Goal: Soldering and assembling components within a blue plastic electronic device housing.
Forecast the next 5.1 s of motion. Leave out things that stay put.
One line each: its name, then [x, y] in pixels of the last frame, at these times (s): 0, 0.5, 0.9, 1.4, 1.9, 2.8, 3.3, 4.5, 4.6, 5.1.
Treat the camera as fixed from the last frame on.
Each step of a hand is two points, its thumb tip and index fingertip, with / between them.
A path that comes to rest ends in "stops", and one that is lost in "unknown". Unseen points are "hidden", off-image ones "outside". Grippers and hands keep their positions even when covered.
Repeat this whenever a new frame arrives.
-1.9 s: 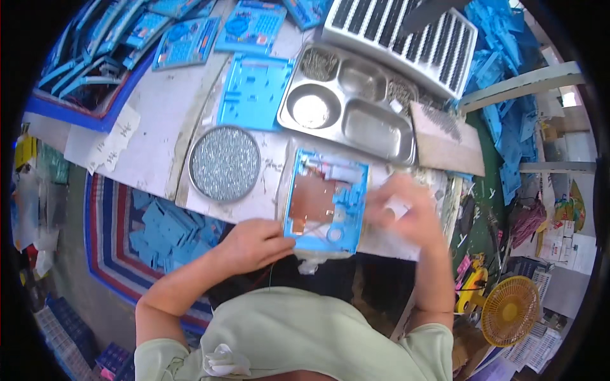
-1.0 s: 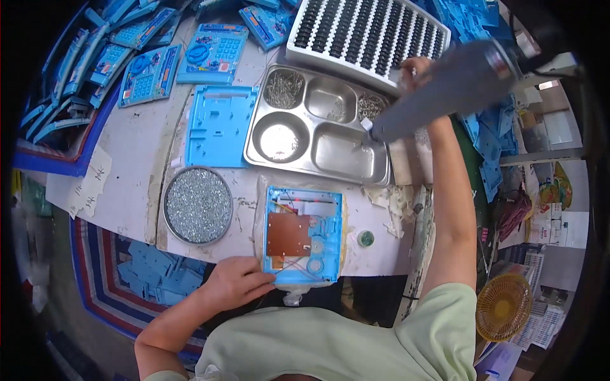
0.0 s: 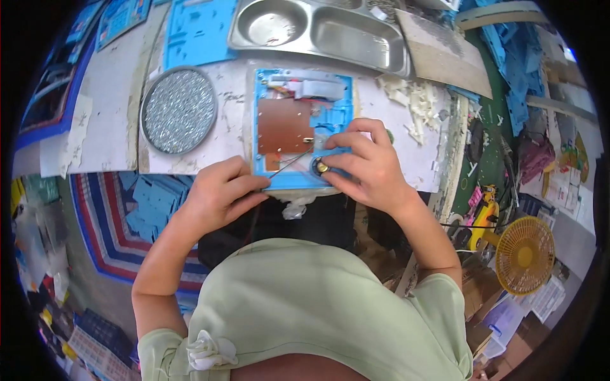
white plastic latch piece: hidden [406, 105] [433, 138] [425, 132] [361, 151] [391, 179] [352, 146] [330, 139] stops
small gray solenoid latch: hidden hidden hidden hidden [446, 114] [446, 114] [446, 114] [446, 114] [442, 115] [420, 121]
left hand: [260, 197]/[265, 183] [291, 46]/[290, 36] outside outside [314, 151]/[329, 146] [320, 148]/[324, 143] [302, 124]/[304, 111] [298, 125]/[300, 118] [293, 124]/[295, 117] [395, 125]/[389, 108]
right hand: [331, 173]/[333, 162] [403, 110]/[405, 99] [420, 137]/[425, 131] [407, 136]/[415, 124] [358, 168]/[364, 143] [392, 191]/[390, 168] [361, 157]/[362, 140] [344, 157]/[342, 137] [423, 122]/[421, 98] [416, 131]/[426, 113]

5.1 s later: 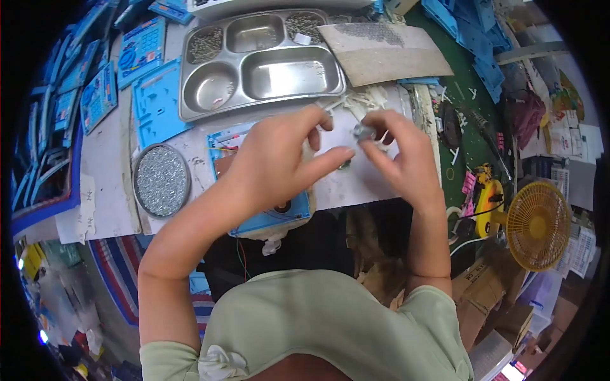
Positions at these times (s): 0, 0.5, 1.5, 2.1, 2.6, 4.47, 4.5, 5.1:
small gray solenoid latch: [363, 132] [376, 149] [383, 148] [349, 156] [296, 203] [318, 154] [307, 156] [291, 152]
left hand: [333, 148]/[325, 133] [358, 139]/[352, 141] [364, 33]/[365, 29] [257, 213]/[259, 203] [280, 222]/[276, 200] [270, 199]/[275, 186] [266, 204]/[272, 191] [261, 218]/[268, 198]
right hand: [365, 143]/[370, 121] [363, 161]/[373, 125] [377, 165]/[378, 138] [355, 160]/[339, 141] [300, 219]/[285, 183] [320, 167]/[317, 146] [313, 166]/[308, 146] [302, 158]/[294, 141]

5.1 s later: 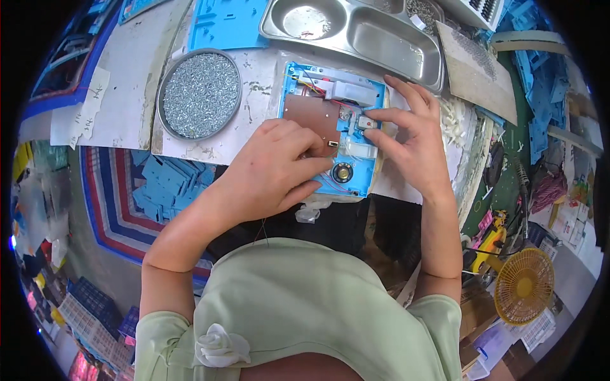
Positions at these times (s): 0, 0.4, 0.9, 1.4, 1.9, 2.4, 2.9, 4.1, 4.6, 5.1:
small gray solenoid latch: [367, 123] [351, 116] hidden hidden hidden hidden [366, 130] hidden hidden hidden
thin yellow wire: [307, 85] [307, 85] hidden hidden hidden hidden hidden [317, 125] [319, 118] [309, 139]
left hand: [310, 180]/[330, 162] [300, 92]/[298, 69] [318, 105]/[318, 96] [329, 143]/[335, 128] [330, 129]/[342, 118] [323, 148]/[333, 132] [323, 113]/[328, 96] [307, 129]/[312, 120] [322, 143]/[326, 135] [298, 124]/[298, 116]
right hand: [374, 135]/[375, 114] [354, 121]/[352, 104] [347, 123]/[348, 115] [359, 133]/[363, 125] [329, 158]/[330, 146] [342, 132]/[332, 110] [376, 125]/[382, 117] [359, 139]/[358, 123] [342, 124]/[334, 106] [325, 140]/[319, 125]

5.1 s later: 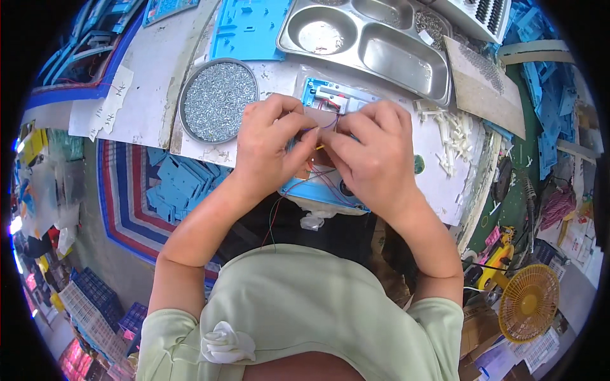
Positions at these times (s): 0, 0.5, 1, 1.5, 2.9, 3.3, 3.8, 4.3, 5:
small gray solenoid latch: hidden hidden [368, 140] hidden [380, 141] stops
black soldering iron: [531, 201] [531, 201] [531, 201] [531, 201] [502, 243] [449, 197] stops
left hand: [310, 133]/[310, 125] [335, 140]/[350, 128] [328, 116]/[331, 110] [363, 134]/[381, 120] [359, 146]/[368, 138] stops
right hand: [334, 149]/[329, 134] [356, 156]/[355, 145] [375, 153]/[373, 143] [378, 139]/[383, 130] [504, 259]/[507, 252] [415, 213]/[429, 198] stops

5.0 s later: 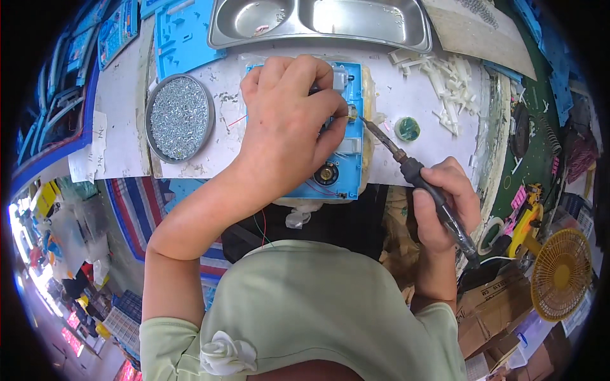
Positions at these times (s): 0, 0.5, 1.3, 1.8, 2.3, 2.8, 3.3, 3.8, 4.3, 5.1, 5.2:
black soldering iron: [426, 185] [423, 185] [441, 185] [452, 180] [442, 167] [436, 162] [435, 162] [442, 165] [447, 172] [431, 162] [405, 108]
left hand: [332, 123]/[337, 111] [331, 123]/[336, 110] [333, 122]/[336, 110] [331, 122]/[334, 110] [335, 113]/[337, 105] [335, 113]/[337, 103] [336, 113]/[339, 104] [333, 112]/[339, 104] [273, 117]/[271, 90] [308, 121]/[321, 109] [303, 112]/[309, 102]
right hand: [408, 189]/[424, 169] [404, 187]/[420, 168] [421, 187]/[438, 169] [424, 187]/[442, 169] [410, 179]/[427, 159] [406, 177]/[421, 158] [408, 177]/[425, 156] [414, 178]/[431, 156] [430, 177]/[446, 158] [443, 173]/[464, 149] [428, 146]/[450, 108]

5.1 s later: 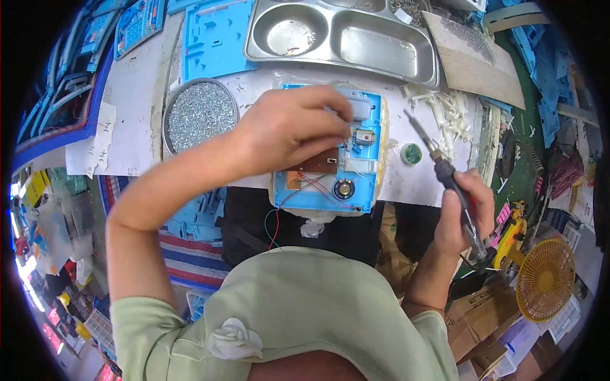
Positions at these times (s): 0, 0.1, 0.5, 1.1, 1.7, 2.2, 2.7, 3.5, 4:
black soldering iron: [452, 183] [448, 153] [369, 104] [403, 140] [406, 181] [399, 176] [403, 179] [397, 171] [403, 175]
left hand: [333, 141]/[347, 131] [330, 132]/[336, 124] [330, 123]/[330, 118] [327, 124]/[322, 120] [323, 127]/[320, 122] [322, 125]/[319, 122] [324, 124]/[317, 120] stops
right hand: [442, 191]/[461, 172] [433, 169]/[452, 140] [341, 115]/[338, 67] [365, 135]/[383, 101] [388, 183]/[404, 163] [381, 177]/[393, 159] [386, 182]/[396, 165] [380, 171]/[388, 152] [386, 178]/[397, 158]

